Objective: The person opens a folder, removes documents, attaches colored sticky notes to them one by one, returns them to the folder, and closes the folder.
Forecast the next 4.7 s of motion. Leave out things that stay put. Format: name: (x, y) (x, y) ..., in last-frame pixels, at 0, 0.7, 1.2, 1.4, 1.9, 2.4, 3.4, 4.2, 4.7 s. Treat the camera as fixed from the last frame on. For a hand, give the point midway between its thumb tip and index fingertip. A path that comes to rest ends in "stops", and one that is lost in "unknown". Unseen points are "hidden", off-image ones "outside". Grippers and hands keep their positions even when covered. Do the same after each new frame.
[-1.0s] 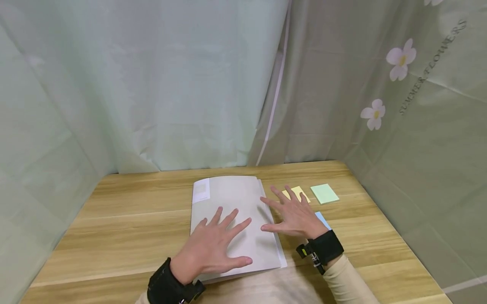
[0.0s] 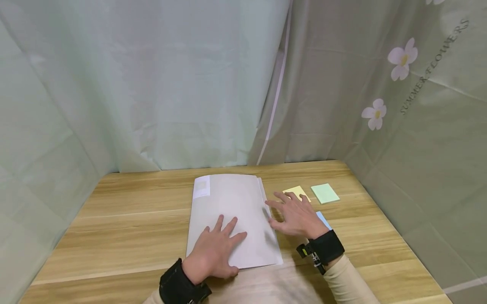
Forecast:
pale gray clip folder: (233, 221) (228, 217) (230, 211) (228, 208) (225, 207) (224, 207) (203, 213) (191, 215) (189, 218)
left hand: (235, 253) (232, 248) (229, 228) (226, 223) (219, 218) (217, 217) (190, 208) (146, 198) (110, 208)
right hand: (260, 212) (265, 212) (262, 215) (259, 218) (250, 228) (250, 234) stops

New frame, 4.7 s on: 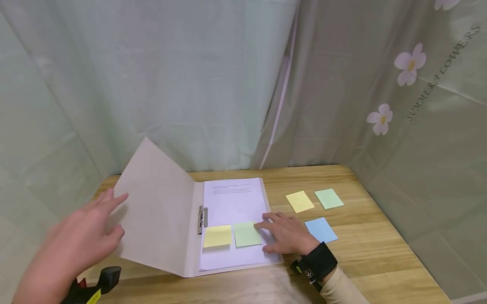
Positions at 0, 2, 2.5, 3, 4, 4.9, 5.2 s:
right hand: (252, 239) (251, 239) (251, 240) (252, 240) (252, 236) (252, 227) (244, 221)

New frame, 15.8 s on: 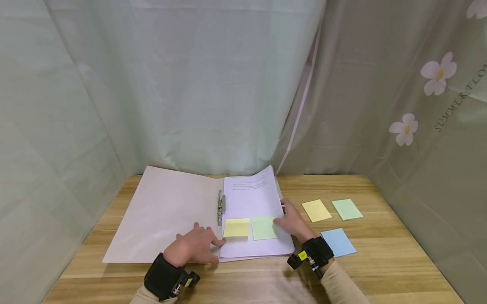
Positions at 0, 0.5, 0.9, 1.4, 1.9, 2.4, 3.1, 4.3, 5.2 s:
pale gray clip folder: (211, 217) (211, 217) (211, 217) (211, 217) (206, 218) (193, 219) (182, 220) (179, 217) (179, 217)
stack of white documents: (253, 214) (261, 208) (278, 195) (290, 190) (290, 190) (291, 190) (293, 189) (269, 204) (254, 227)
left hand: (212, 255) (213, 253) (214, 254) (214, 256) (208, 255) (196, 252) (185, 249) (182, 247) (182, 247)
right hand: (267, 212) (278, 207) (295, 199) (307, 196) (308, 195) (308, 196) (310, 195) (286, 204) (271, 221)

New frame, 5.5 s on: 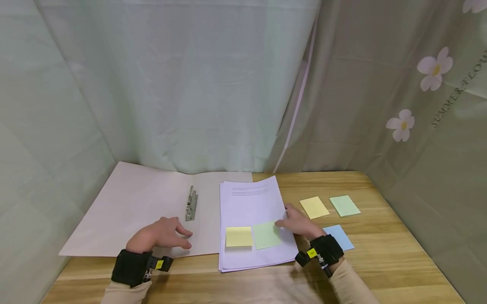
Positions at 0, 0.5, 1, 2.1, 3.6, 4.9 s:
blue sticky note pad: (338, 237) (338, 237) (338, 237) (329, 238) (331, 233) (327, 189)
right hand: (270, 214) (281, 205) (297, 210) (320, 232) (318, 226) (322, 179)

